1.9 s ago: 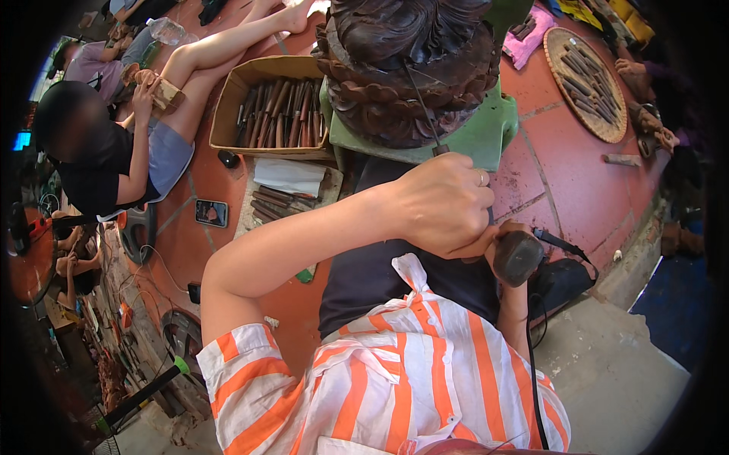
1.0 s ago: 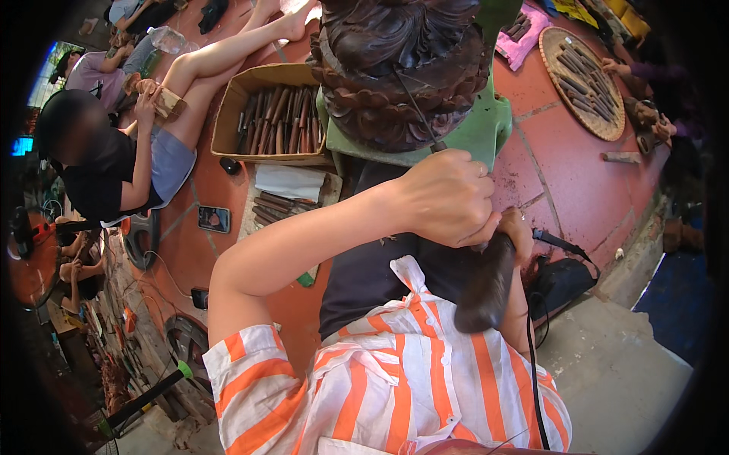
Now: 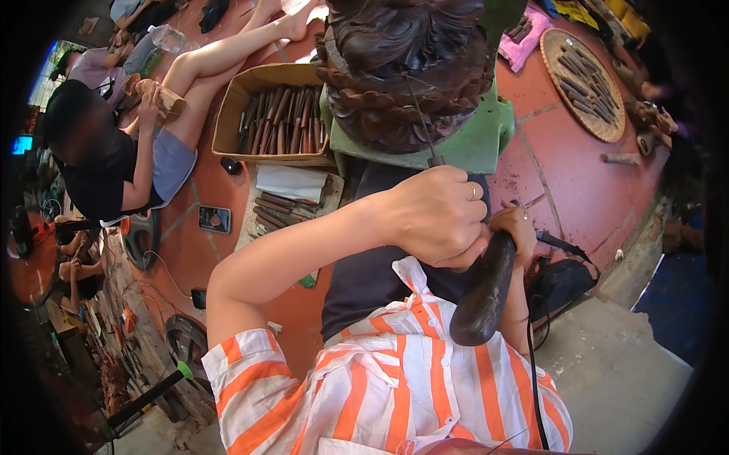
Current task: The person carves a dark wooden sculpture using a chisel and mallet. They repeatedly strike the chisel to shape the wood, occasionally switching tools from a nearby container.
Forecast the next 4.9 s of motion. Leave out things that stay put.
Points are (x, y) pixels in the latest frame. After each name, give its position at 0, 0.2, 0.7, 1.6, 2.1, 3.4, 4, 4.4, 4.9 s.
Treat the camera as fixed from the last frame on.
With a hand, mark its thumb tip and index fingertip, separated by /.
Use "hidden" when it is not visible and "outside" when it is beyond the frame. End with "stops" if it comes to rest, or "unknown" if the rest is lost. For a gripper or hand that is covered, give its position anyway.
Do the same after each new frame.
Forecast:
thin chisel with dark wooden handle: (436, 162) (436, 155) (432, 151) (442, 145) (438, 165) (439, 145) (439, 145) (441, 160) (432, 153)
dark wooden club mallet: (489, 282) (489, 281) (479, 268) (506, 285) (502, 288) (485, 269) (479, 269) (499, 286) (493, 290)
left hand: (471, 242)/(447, 232) (473, 234)/(447, 224) (470, 233)/(444, 222) (496, 218)/(468, 212) (484, 252)/(462, 232) (488, 221)/(462, 209) (482, 218)/(456, 209) (488, 242)/(460, 230) (465, 235)/(442, 223)

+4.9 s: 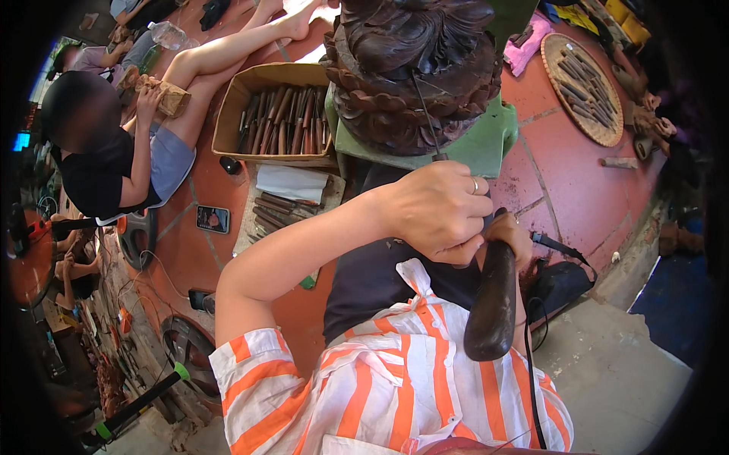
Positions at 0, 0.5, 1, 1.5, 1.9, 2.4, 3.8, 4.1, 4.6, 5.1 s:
dark wooden club mallet: (496, 291) (485, 285) (486, 291) (480, 288) (474, 285) (475, 284) (468, 286) (465, 284) (456, 274) (475, 288)
left hand: (471, 238)/(449, 226) (467, 231)/(448, 218) (484, 237)/(457, 228) (459, 242)/(442, 227) (454, 231)/(440, 217) (461, 241)/(446, 226) (474, 251)/(450, 235) (462, 241)/(444, 227) (453, 235)/(443, 222) (469, 229)/(454, 217)

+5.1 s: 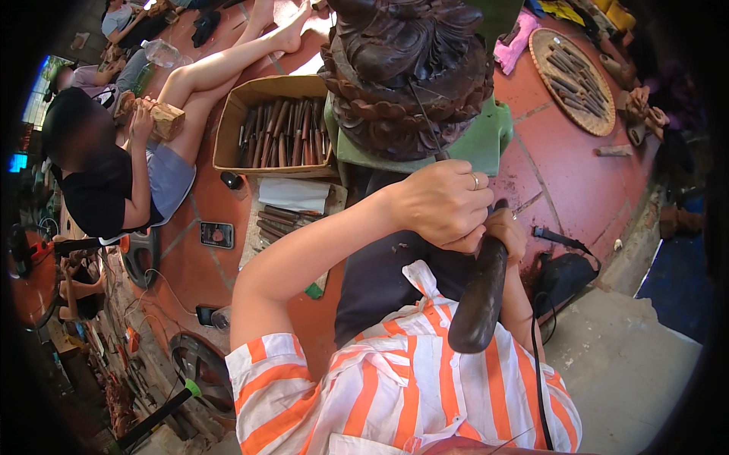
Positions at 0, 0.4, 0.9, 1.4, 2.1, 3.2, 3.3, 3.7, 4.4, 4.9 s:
thin chisel with dark wooden handle: (442, 156) (442, 153) (434, 165) (432, 159) (427, 153) (440, 157) (439, 155) (435, 152) (430, 154) (427, 155)
dark wooden club mallet: (483, 286) (480, 285) (484, 292) (477, 291) (460, 268) (490, 289) (490, 289) (480, 278) (471, 273) (474, 284)
left hand: (473, 227)/(459, 216) (475, 223)/(459, 213) (468, 248)/(447, 232) (454, 238)/(442, 223) (453, 227)/(442, 214) (499, 235)/(469, 219) (499, 234)/(471, 218) (494, 223)/(468, 215) (485, 221)/(461, 214) (474, 222)/(450, 217)

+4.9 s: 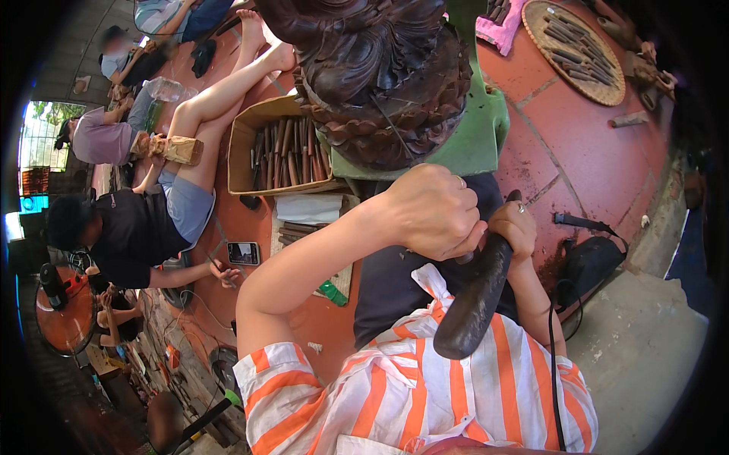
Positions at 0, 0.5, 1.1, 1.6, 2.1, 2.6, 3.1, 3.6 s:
thin chisel with dark wooden handle: (415, 163) (411, 163) (411, 159) (411, 158) (408, 191) (413, 167) (407, 160) (329, 279)
dark wooden club mallet: (481, 287) (466, 279) (478, 288) (468, 273) (497, 287) (496, 285) (470, 283) (501, 284)
left hand: (471, 226)/(445, 223) (467, 227)/(441, 224) (473, 222)/(443, 218) (468, 221)/(443, 218) (463, 264)/(433, 256) (451, 244)/(425, 234) (443, 231)/(423, 222) (376, 313)/(356, 291)

